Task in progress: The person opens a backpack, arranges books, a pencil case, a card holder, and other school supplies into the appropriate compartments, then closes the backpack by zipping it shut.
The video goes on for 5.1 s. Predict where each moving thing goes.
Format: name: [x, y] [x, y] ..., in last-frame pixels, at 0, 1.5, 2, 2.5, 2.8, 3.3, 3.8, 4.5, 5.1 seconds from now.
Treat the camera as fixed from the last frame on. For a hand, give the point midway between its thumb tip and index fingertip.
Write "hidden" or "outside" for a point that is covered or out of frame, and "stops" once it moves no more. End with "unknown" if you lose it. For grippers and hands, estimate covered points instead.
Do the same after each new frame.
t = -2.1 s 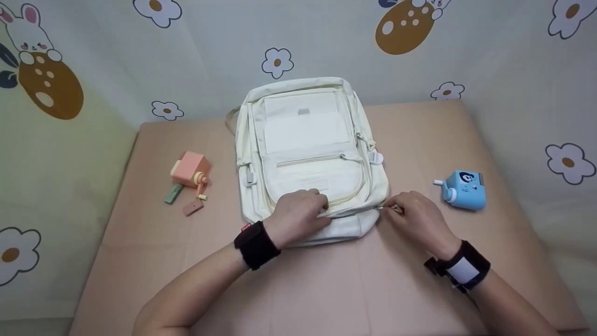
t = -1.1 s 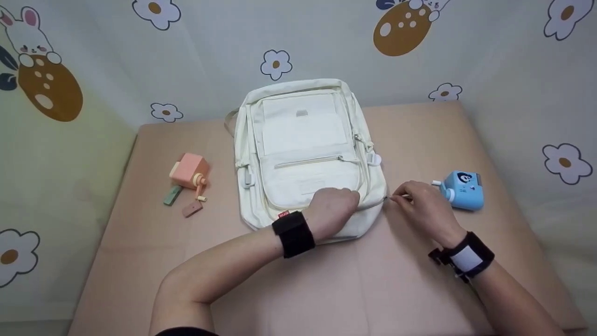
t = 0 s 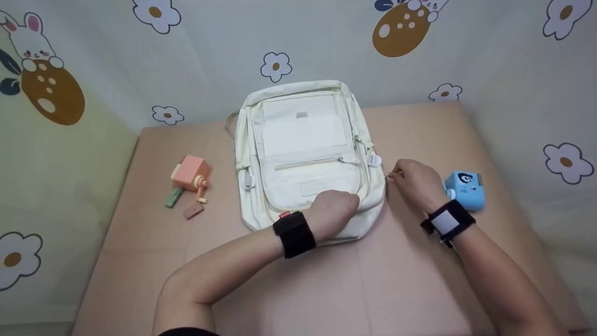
left hand: [344, 213] [343, 217] [343, 218] [345, 221] [342, 207] [345, 155] [342, 149] [342, 149] unknown
right hand: [389, 177] [378, 152] [381, 151] [373, 147] [366, 149] [358, 143] [360, 142] [358, 144] [365, 162]

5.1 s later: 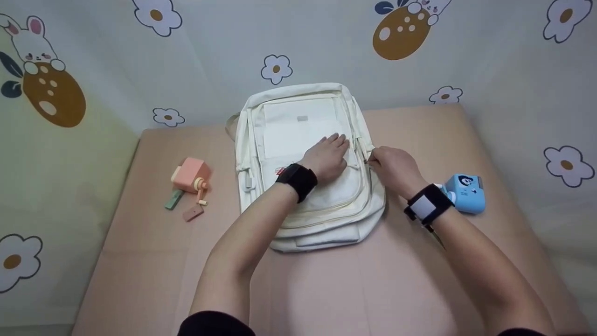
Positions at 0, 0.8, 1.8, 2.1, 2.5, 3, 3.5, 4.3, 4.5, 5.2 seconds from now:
right hand: [366, 164] [364, 163] [374, 183] [375, 194] [374, 194] [375, 191] [377, 192] [362, 212] [363, 212] [365, 216]

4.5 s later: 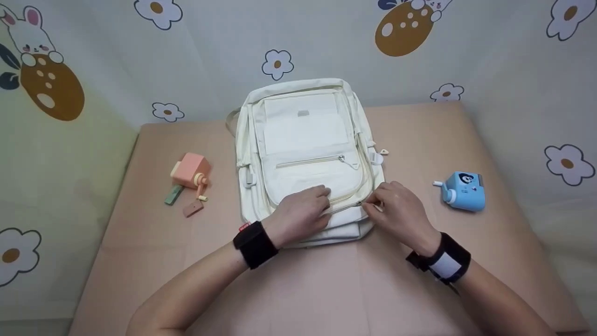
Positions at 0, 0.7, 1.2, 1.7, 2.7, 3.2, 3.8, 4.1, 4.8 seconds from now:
left hand: [320, 216] [294, 214] [295, 213] [295, 215] [272, 216] stops
right hand: [364, 208] [366, 213] [347, 216] [325, 217] [328, 218] [308, 224] [289, 225] [301, 218] [341, 215]

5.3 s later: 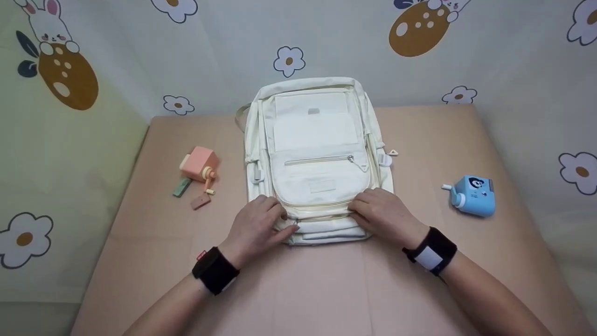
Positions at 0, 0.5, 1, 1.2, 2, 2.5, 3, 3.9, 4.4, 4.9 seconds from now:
left hand: [286, 224] [287, 225] [271, 215] [270, 212] [269, 217] [268, 216] [259, 196] [259, 196] [258, 190] [256, 164]
right hand: [347, 215] [347, 215] [347, 214] [347, 214] [309, 218] [307, 218] [308, 218] [288, 219] stops

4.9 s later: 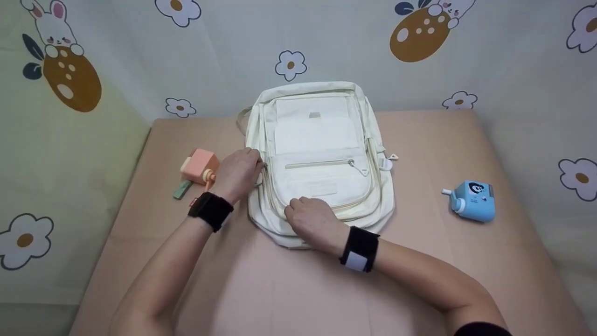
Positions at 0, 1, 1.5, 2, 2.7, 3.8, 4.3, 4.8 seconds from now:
left hand: [257, 167] [255, 159] [256, 160] [270, 169] [287, 169] [277, 122] [278, 119] [278, 138]
right hand: [291, 218] [303, 223] [359, 213] [364, 187] [367, 158] [353, 138] [358, 139] [350, 135]

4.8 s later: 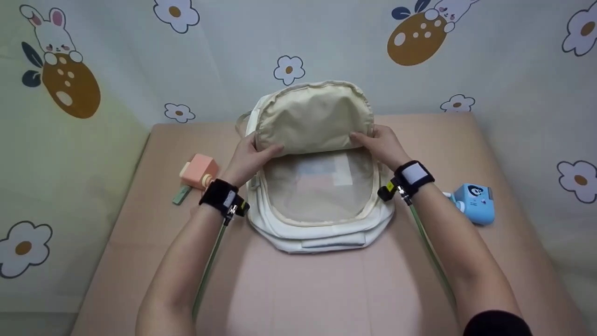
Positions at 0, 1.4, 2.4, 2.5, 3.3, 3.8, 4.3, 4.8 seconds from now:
pink crank pencil sharpener: [199, 172] [199, 172] [202, 170] [203, 170] [203, 169] [208, 165] [268, 169] [298, 171]
left hand: [277, 142] [271, 139] [197, 169] [197, 168] [199, 167] [201, 163] [267, 164] [302, 168]

